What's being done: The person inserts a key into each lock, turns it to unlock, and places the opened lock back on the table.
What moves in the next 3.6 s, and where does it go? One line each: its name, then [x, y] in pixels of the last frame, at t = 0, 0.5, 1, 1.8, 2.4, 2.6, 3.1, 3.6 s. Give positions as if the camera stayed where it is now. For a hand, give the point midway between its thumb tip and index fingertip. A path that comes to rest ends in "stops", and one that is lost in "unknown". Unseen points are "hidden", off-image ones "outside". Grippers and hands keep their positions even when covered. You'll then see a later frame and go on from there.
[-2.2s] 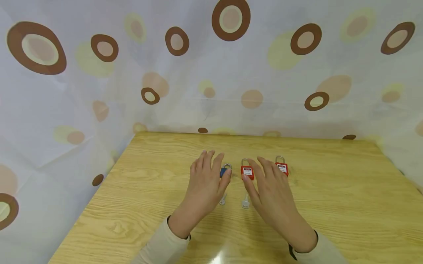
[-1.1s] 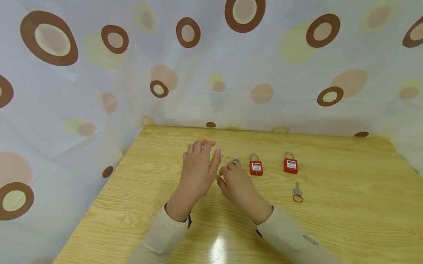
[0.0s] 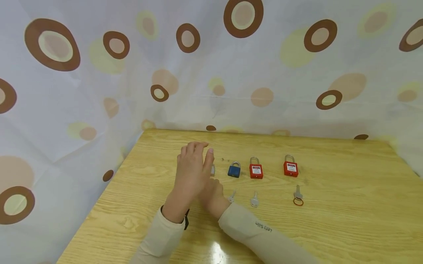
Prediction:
silver key with metal ring: hidden hidden hidden [211, 187] [256, 159] [279, 157] [295, 156] [292, 156]
left hand: [216, 147] [213, 146] [211, 145] [209, 146] [213, 150] [216, 154] [217, 166] [218, 169]

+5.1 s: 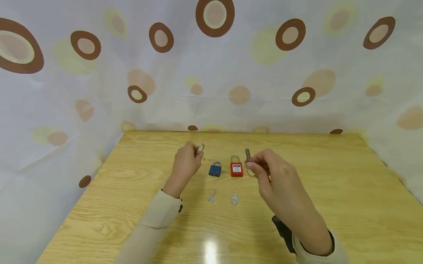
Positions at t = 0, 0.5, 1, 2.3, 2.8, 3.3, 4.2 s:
silver padlock: [200, 150] [212, 136] [214, 136] [219, 141] stops
silver key with metal ring: [249, 158] [248, 153] [247, 152] [228, 157] [228, 158] [229, 159] [229, 156]
left hand: [206, 151] [218, 138] [220, 137] [220, 143] [222, 144] stops
right hand: [251, 166] [250, 160] [248, 157] [234, 165] [234, 165] [233, 164] [230, 157]

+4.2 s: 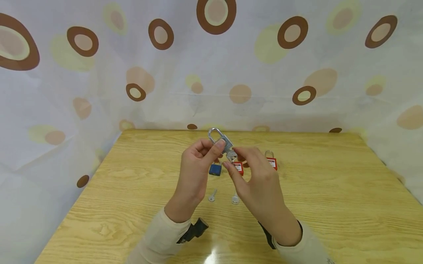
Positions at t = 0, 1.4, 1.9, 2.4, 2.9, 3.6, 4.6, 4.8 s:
silver padlock: [223, 142] [236, 151] [230, 156] [227, 158] [226, 159] [222, 167] [203, 164] [197, 169]
silver key with metal ring: [231, 155] [237, 167] [232, 170] [231, 173] [230, 175] [228, 182] [208, 179] [200, 184]
left hand: [225, 145] [237, 149] [230, 147] [227, 145] [226, 145] [229, 145] [213, 147] [207, 152]
right hand: [233, 157] [241, 154] [236, 158] [233, 161] [233, 162] [229, 168] [210, 167] [204, 171]

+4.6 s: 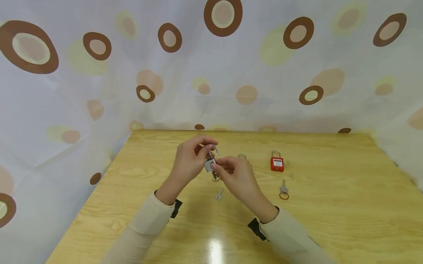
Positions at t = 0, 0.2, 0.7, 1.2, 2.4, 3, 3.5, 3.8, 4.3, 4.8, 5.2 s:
silver padlock: [210, 163] [204, 168] [196, 179] stops
silver key with metal ring: [215, 177] [207, 182] [197, 191] [194, 191] [195, 188] [194, 187] [194, 188] [194, 188] hidden hidden hidden
left hand: [220, 146] [214, 151] [208, 164] [208, 167] [210, 167] [211, 167] [210, 167] [211, 166] [222, 189] stops
right hand: [217, 165] [211, 170] [203, 186] [199, 192] [222, 172] [232, 165] stops

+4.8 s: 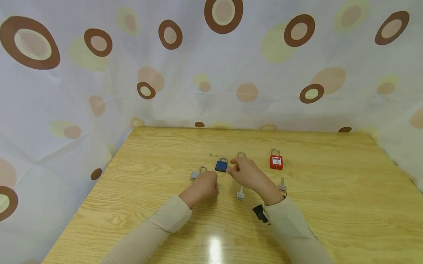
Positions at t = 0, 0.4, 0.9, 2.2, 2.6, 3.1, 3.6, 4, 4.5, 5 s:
blue padlock: [221, 166] [221, 166] [221, 166] [221, 166] [221, 166] [225, 165] [226, 163] [226, 163] [224, 158] [227, 152]
small silver key: [219, 188] [218, 188] [220, 187] [236, 143] [241, 143] stops
left hand: [220, 188] [221, 188] [222, 188] [238, 148] [231, 147] [229, 165] [230, 165] [230, 161] [230, 157] [232, 151]
right hand: [232, 164] [233, 164] [234, 163] [240, 147] [244, 145] stops

